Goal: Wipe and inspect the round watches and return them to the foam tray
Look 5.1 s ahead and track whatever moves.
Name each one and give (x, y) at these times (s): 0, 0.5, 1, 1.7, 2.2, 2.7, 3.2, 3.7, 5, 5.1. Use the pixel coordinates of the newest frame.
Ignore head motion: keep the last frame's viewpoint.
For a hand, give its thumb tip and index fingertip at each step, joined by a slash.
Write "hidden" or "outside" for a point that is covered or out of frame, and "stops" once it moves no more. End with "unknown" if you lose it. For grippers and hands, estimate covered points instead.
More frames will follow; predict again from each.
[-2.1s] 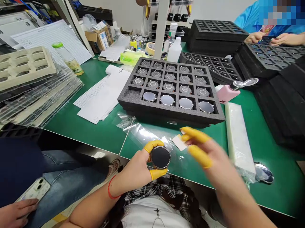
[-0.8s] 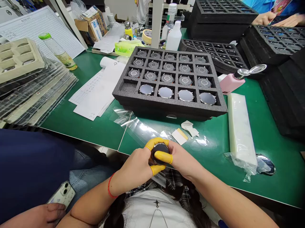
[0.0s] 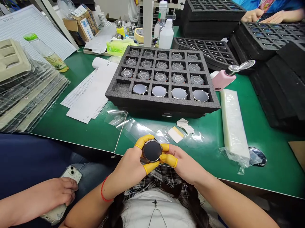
round black watch: (152, 151) (154, 158) (154, 157) (157, 154) (161, 157) (161, 156) (154, 153) (152, 147) (120, 87) (120, 87)
left hand: (157, 161)/(150, 139) (160, 171)/(161, 148) (156, 169)/(158, 161) (162, 165)/(159, 144) (159, 166)/(159, 165) (163, 167)/(163, 158) (155, 165)/(156, 143) (154, 159)/(156, 144) (143, 146)/(149, 136) (142, 146)/(148, 146)
right hand: (154, 159)/(146, 156) (151, 163)/(146, 154) (147, 164)/(142, 154) (152, 152)/(149, 151) (157, 146)/(153, 149) (159, 145)/(155, 152) (148, 165)/(146, 153) (145, 153)/(144, 148) (119, 82)/(117, 81) (121, 84)/(120, 82)

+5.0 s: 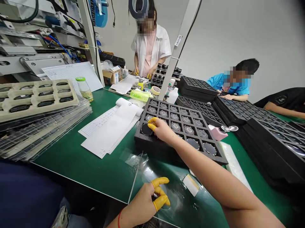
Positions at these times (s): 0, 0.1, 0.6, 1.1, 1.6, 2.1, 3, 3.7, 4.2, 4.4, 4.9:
round black watch: (150, 118) (150, 118) (150, 118) (155, 117) (175, 205) (185, 215) (174, 211) (176, 199) (176, 200) (175, 200) (177, 202)
small white wiping cloth: (197, 174) (197, 174) (197, 174) (197, 174) (197, 174) (197, 174) (197, 174) (185, 184) (181, 194) (173, 193) (185, 210)
left hand: (166, 198)/(169, 184) (166, 199)/(171, 199) (164, 203)/(166, 192) (167, 193)/(167, 184) outside/(179, 187) outside/(185, 207) outside/(177, 199) (187, 215)/(178, 187) (186, 216)/(178, 189) (185, 217)/(179, 188) (186, 219)/(180, 191)
right hand: (148, 126)/(145, 124) (149, 128)/(146, 125) (153, 117)/(153, 119) (157, 122)/(156, 114) (193, 210)/(182, 211) (197, 218)/(192, 204) (194, 199)/(187, 181) (193, 191)/(184, 184) (189, 205)/(180, 197) (183, 202)/(173, 194) (196, 218)/(185, 214)

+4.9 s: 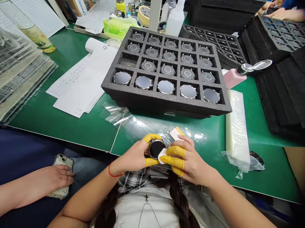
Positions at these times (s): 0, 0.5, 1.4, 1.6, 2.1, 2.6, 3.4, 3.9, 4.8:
round black watch: (157, 149) (157, 149) (155, 147) (153, 154) (139, 142) (148, 139) (155, 149) (148, 140) (157, 156)
small white wiping cloth: (163, 156) (169, 143) (171, 165) (188, 132) stops
clear plastic film sheet: (141, 128) (141, 128) (141, 128) (141, 128) (141, 128) (154, 153) (156, 167) (158, 157) (155, 173)
left hand: (162, 162)/(162, 141) (164, 163)/(162, 141) (162, 158)/(157, 138) (160, 165)/(153, 143) (153, 151)/(136, 131) (158, 154)/(152, 131) (165, 160)/(163, 147) (156, 153)/(151, 133) (160, 168)/(160, 146)
right hand: (171, 162)/(160, 160) (175, 146)/(166, 143) (182, 166)/(171, 164) (186, 153)/(181, 142) (165, 159)/(162, 141) (162, 166)/(160, 143) (163, 163)/(158, 165) (183, 169)/(187, 174) (166, 157)/(170, 160)

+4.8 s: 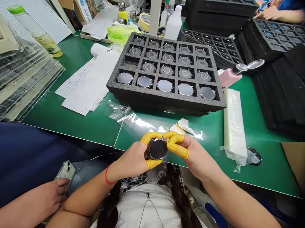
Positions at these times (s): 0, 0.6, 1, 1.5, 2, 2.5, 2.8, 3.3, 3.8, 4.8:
clear plastic film sheet: (156, 168) (156, 169) (156, 169) (156, 170) (156, 170) (156, 171) (156, 171) (156, 171) (156, 171) (158, 174)
right hand: (165, 146)/(169, 150) (166, 146)/(168, 150) (166, 147)/(168, 151) (165, 147)/(166, 150) (165, 147)/(166, 150) (165, 148)/(167, 150) (164, 147)/(167, 150) (164, 148)/(168, 151) (164, 149)/(166, 151) (159, 148)/(158, 155)

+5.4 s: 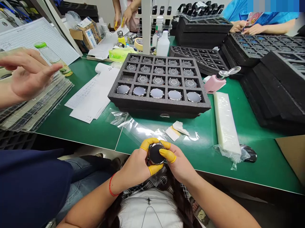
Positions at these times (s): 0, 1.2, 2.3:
round black watch: (157, 153) (170, 189) (151, 133)
clear plastic film sheet: (157, 175) hidden (151, 163)
left hand: (161, 163)/(159, 145) (173, 203)/(175, 170) (153, 146)/(156, 127)
right hand: (157, 150)/(152, 150) (175, 195)/(166, 186) (149, 127)/(149, 131)

